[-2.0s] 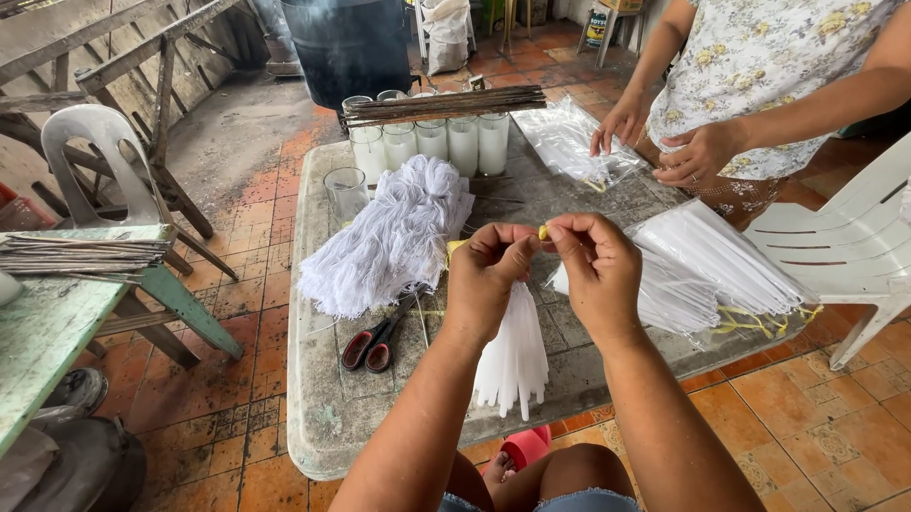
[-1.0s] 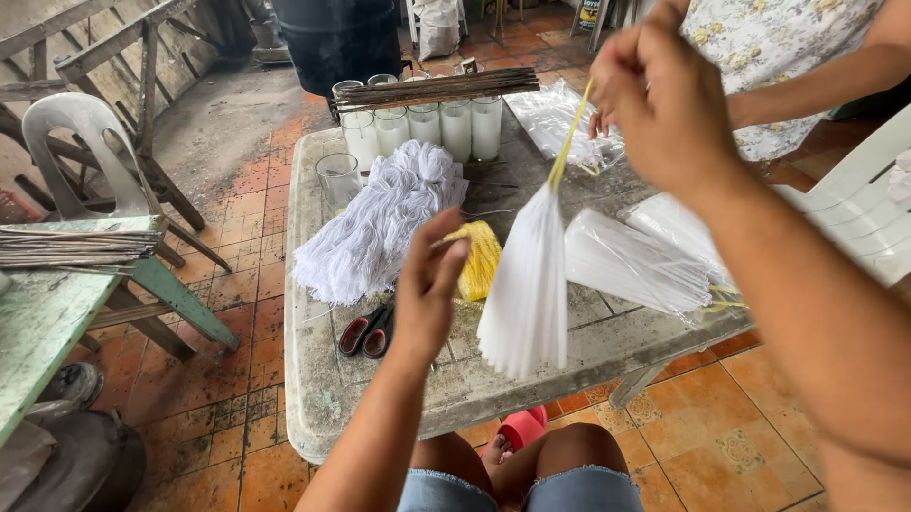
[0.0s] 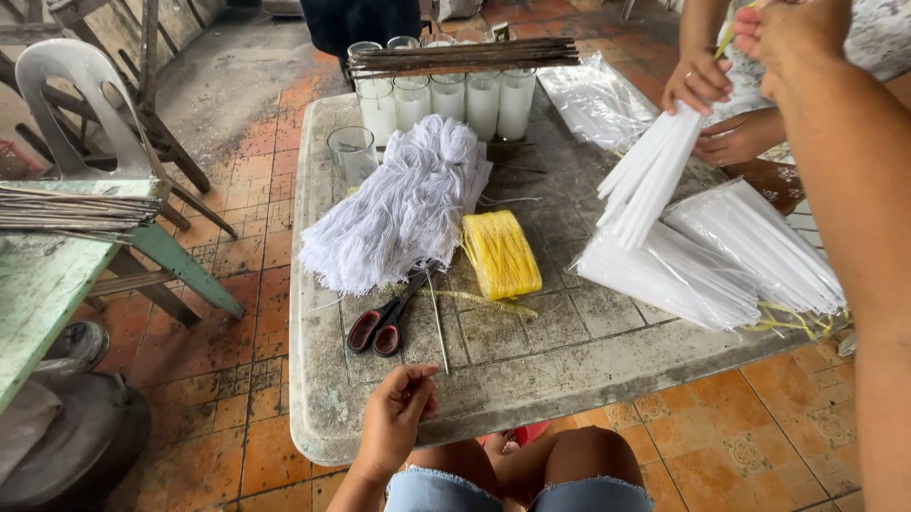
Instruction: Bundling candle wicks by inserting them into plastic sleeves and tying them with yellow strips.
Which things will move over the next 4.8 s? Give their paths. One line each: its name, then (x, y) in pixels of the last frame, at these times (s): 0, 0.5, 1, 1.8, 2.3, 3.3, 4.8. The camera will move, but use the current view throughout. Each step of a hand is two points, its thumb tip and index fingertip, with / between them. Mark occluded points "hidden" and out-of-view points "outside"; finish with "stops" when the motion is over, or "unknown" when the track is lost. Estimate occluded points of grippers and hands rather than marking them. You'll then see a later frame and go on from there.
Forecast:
bundle of thin white candles with yellow loop: (651, 174) (675, 182) (732, 202) stops
white candle bundle in clear plastic sleeve: (666, 276) (666, 276) (666, 276) (668, 356) (481, 333) (525, 349) (514, 338)
left hand: (427, 384)/(435, 372) (472, 393)/(477, 380) (667, 343)/(692, 296) (666, 253)/(676, 261) (490, 406)/(464, 324) (573, 388)/(550, 310) (537, 236)/(552, 192)

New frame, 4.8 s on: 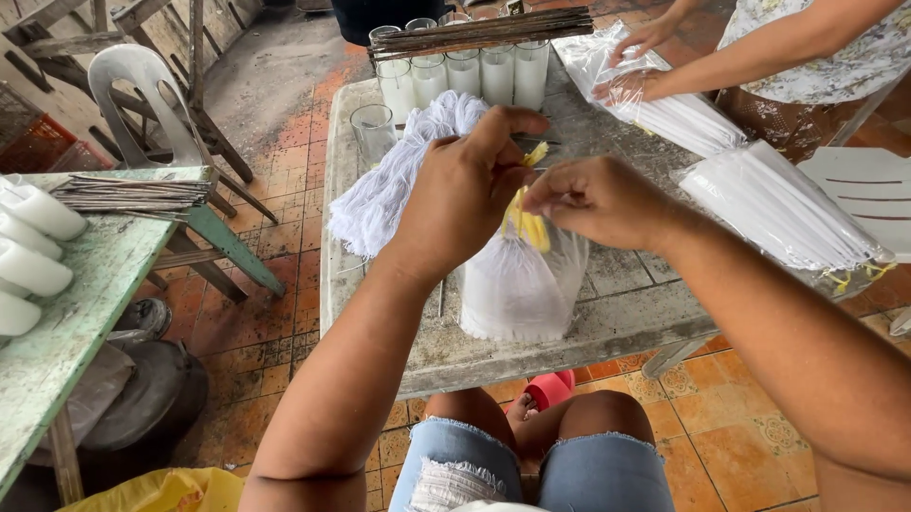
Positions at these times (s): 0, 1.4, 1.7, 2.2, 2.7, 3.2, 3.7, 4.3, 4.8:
white candle bundle in clear plastic sleeve: (518, 277) (521, 291) (524, 287) (510, 292) (510, 292) (512, 290) (497, 309) (490, 322) (501, 299)
left hand: (527, 171)/(535, 130) (528, 254)/(517, 235) (535, 246)/(498, 245) (528, 232)/(512, 217) (492, 256)/(489, 213) (496, 235)/(500, 231) (539, 245)/(510, 234) (522, 310)/(541, 247) (537, 264)/(531, 232)
right hand: (538, 203)/(527, 211) (524, 241)/(527, 235) (587, 236)/(566, 189) (506, 261)/(503, 241) (492, 248)/(488, 227) (497, 248)/(488, 209) (480, 285)/(487, 267) (483, 259)/(444, 237) (536, 256)/(540, 243)

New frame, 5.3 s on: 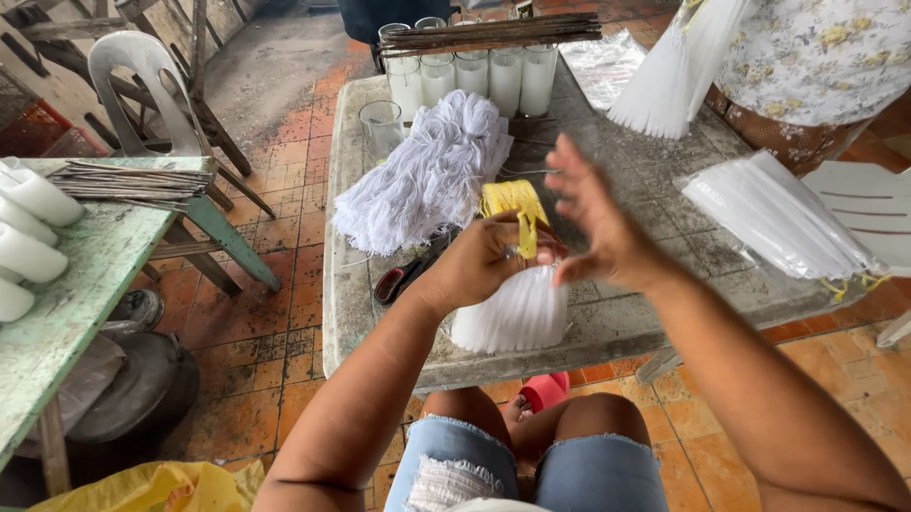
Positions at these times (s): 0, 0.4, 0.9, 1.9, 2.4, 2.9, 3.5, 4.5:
white candle bundle in clear plastic sleeve: (512, 304) (511, 307) (504, 306) (509, 313) (503, 306) (511, 310) (491, 323) (551, 316)
left hand: (557, 267)/(559, 257) (560, 259)/(575, 222) (563, 224)/(552, 201) (555, 212)/(538, 213) (535, 177)/(507, 179) (519, 248)/(511, 247) (526, 310)/(533, 256) (603, 277)/(603, 252)
right hand: (545, 280)/(555, 146) (497, 281)/(484, 271) (473, 261)/(471, 252) (482, 262)/(480, 245) (483, 285)/(490, 260) (486, 301)/(483, 238) (485, 271)/(486, 264) (610, 313)/(584, 164)

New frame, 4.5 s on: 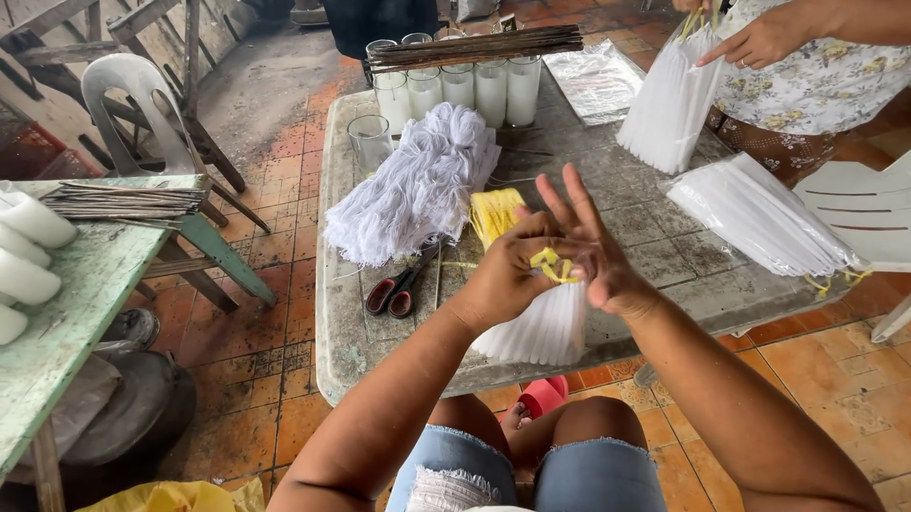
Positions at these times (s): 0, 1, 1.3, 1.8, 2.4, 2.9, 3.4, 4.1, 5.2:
white candle bundle in clear plastic sleeve: (535, 319) (528, 300) (542, 294) (546, 289) (586, 307) (541, 305) (513, 312) (521, 310) (506, 312)
yellow plastic tying strip: (458, 265) (458, 265) (477, 265) (535, 144) (574, 237) (466, 206) (507, 178) hidden hidden
left hand: (583, 279)/(583, 255) (466, 201)/(462, 195) (465, 263)/(455, 264) (491, 205)/(492, 204) (502, 243)/(512, 193) (417, 209)/(423, 212) (486, 190)/(491, 186) (490, 243)/(488, 245) (589, 330)/(595, 322)
right hand: (591, 313)/(563, 171) (530, 242)/(515, 262) (543, 230)/(546, 260) (550, 229)/(554, 260) (562, 247)/(556, 270) (530, 242)/(511, 234) (513, 254)/(520, 276) (521, 249)/(527, 253) (484, 257)/(497, 250)

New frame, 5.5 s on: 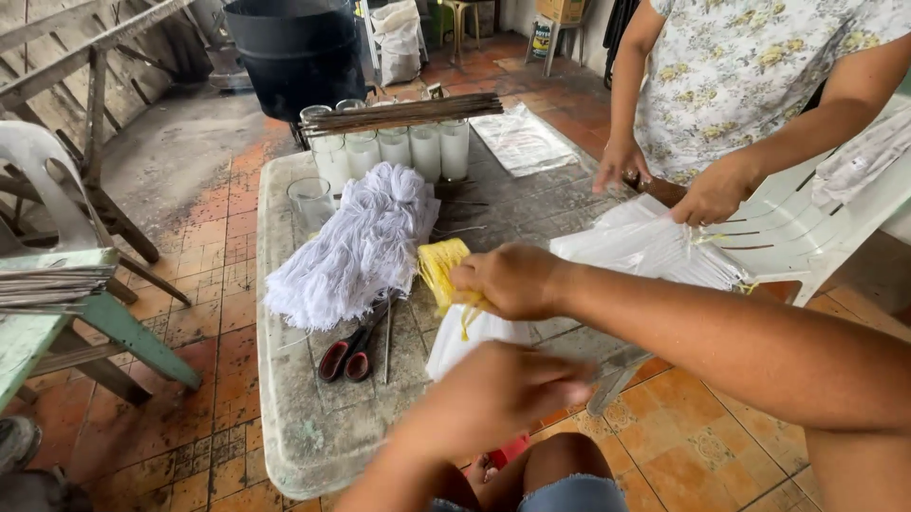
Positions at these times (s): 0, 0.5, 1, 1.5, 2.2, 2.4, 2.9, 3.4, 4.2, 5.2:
white candle bundle in clear plastic sleeve: (467, 338) (486, 362) (496, 346) (496, 343) (486, 333) (484, 333) (476, 406) (450, 360) (458, 375) (418, 511)
yellow plastic tying strip: hidden (550, 245) (429, 292) (446, 292) (467, 293) (472, 307) (484, 349) (450, 320) (418, 292) (403, 443)
left hand: (546, 333)/(544, 330) (497, 301)/(529, 284) (486, 360)/(489, 361) (515, 324)/(546, 331) (457, 305)/(459, 316) (462, 301)/(463, 306) (488, 348)/(484, 341) (434, 270)/(433, 275) (432, 287)/(420, 286) (408, 417)/(395, 440)
right hand: (464, 301)/(463, 287) (448, 338)/(456, 317) (449, 289)/(459, 282) (461, 296)/(476, 275) (467, 270)/(469, 261) (469, 270)/(461, 261) (444, 294)/(457, 290) (422, 242)/(425, 251) (452, 296)/(454, 296) (438, 437)/(433, 453)

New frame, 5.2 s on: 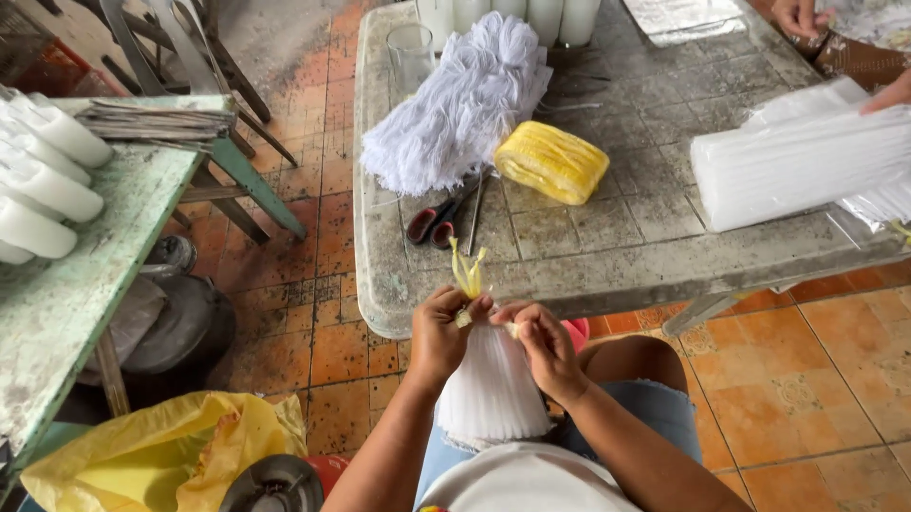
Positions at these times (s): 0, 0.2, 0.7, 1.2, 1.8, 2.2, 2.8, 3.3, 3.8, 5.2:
yellow plastic tying strip: (484, 319) (469, 308) (470, 318) (473, 312) (469, 316) (464, 314) (463, 309) (478, 314) (472, 315) (483, 321)
left hand: (492, 296)/(475, 314) (479, 303)/(468, 301) (450, 326)/(457, 313) (479, 329)/(480, 332) (465, 321)/(462, 328) (460, 321)/(464, 323) (443, 307)/(438, 312) (471, 331)/(464, 308) (472, 330)/(474, 331) (470, 344)/(476, 317)
right hand: (522, 320)/(513, 334) (482, 324)/(483, 326) (480, 323)/(498, 307) (479, 321)/(497, 277) (479, 325)/(487, 301) (469, 327)/(468, 322) (484, 337)/(485, 339) (483, 321)/(496, 316) (478, 323)/(484, 310) (490, 328)/(496, 332)

